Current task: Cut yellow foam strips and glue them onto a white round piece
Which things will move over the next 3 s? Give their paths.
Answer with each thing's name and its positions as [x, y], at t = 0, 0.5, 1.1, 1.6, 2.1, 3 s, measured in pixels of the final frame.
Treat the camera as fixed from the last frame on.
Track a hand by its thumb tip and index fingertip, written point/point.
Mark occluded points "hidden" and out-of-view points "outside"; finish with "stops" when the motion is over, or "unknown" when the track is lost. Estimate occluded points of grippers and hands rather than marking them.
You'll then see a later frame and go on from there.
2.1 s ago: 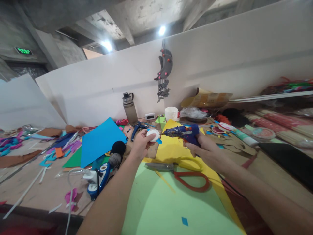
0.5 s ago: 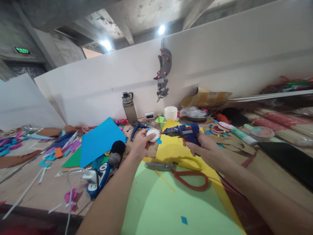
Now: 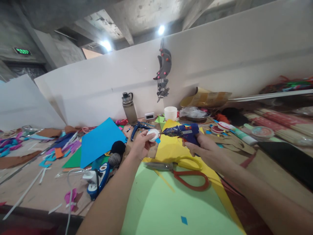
left hand: [156, 133]/[155, 131] [156, 134]/[156, 131] [155, 132]/[150, 127] [155, 133]/[151, 129] [156, 131]/[153, 128] [154, 131]/[154, 128]

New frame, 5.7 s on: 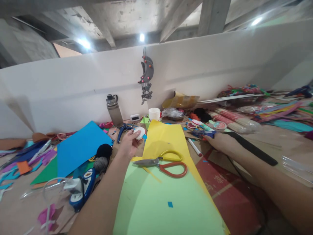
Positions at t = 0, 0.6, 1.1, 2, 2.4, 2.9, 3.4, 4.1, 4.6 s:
white round piece: [139, 133] [139, 133] [142, 135] [144, 137] stops
thin yellow foam strip: hidden hidden [155, 128] [153, 135] [152, 137] stops
left hand: [141, 130]/[140, 129] [141, 130]/[140, 128] [142, 132]/[140, 130] [144, 132]/[144, 132] [148, 135]/[145, 132] [151, 136]/[145, 132] [152, 137]/[146, 132] stops

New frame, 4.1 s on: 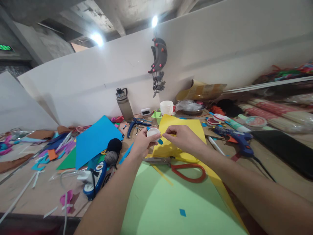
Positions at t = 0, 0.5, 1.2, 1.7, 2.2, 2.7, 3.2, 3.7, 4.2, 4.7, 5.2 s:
thin yellow foam strip: [162, 135] [162, 135] [162, 135] [162, 135] [162, 133] [162, 130] [162, 132] hidden hidden hidden [164, 126]
left hand: [162, 134]/[156, 129] [162, 135]/[156, 130] [162, 134]/[156, 129] [161, 133]/[155, 130] [160, 133]/[155, 128] [157, 132]/[153, 127] [162, 135]/[155, 129] [160, 133]/[155, 128] [153, 138]/[159, 132] [161, 136]/[153, 120] [158, 131]/[155, 127]
right hand: [164, 133]/[167, 139] [164, 134]/[166, 139] [164, 134]/[165, 137] [164, 134]/[165, 138] [165, 132]/[165, 131] [164, 130]/[164, 128] [164, 131]/[164, 133] [166, 130]/[165, 123] [160, 129]/[160, 135] [162, 129]/[163, 130] [163, 126]/[162, 129]

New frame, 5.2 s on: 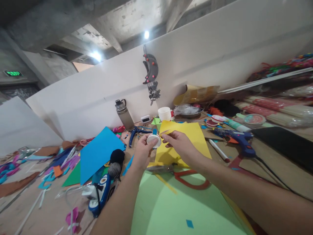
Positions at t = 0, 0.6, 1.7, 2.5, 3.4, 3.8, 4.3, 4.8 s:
white round piece: [154, 141] [153, 141] [140, 137] [142, 138] [145, 138] stops
scissors with red and yellow handles: [174, 170] [174, 170] [182, 154] [172, 151] stops
thin yellow foam strip: [163, 133] [162, 135] [151, 131] [152, 132] [154, 132] stops
left hand: [158, 139]/[155, 136] [157, 139]/[155, 136] [144, 136]/[142, 133] [146, 136]/[144, 134] [149, 136]/[147, 134] stops
right hand: [162, 134]/[162, 137] [164, 136]/[163, 138] [185, 165]/[177, 156] [168, 156]/[173, 161] [169, 155]/[175, 162] stops

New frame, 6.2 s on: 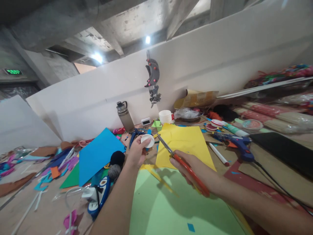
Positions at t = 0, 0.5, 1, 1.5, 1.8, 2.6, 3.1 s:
scissors with red and yellow handles: [174, 155] [175, 154] [176, 153] [176, 153] [168, 176] [164, 179] [164, 179]
left hand: [151, 138]/[149, 137] [152, 139]/[149, 137] [150, 138]/[149, 137] [146, 137]/[144, 135] [145, 136]/[142, 134] [148, 138]/[147, 134] [149, 139]/[149, 134]
right hand: [168, 160]/[177, 165] [171, 156]/[178, 166] [173, 155]/[178, 165] [173, 156]/[176, 164] [175, 184]/[170, 175] [183, 150]/[181, 149] [186, 162]/[182, 162]

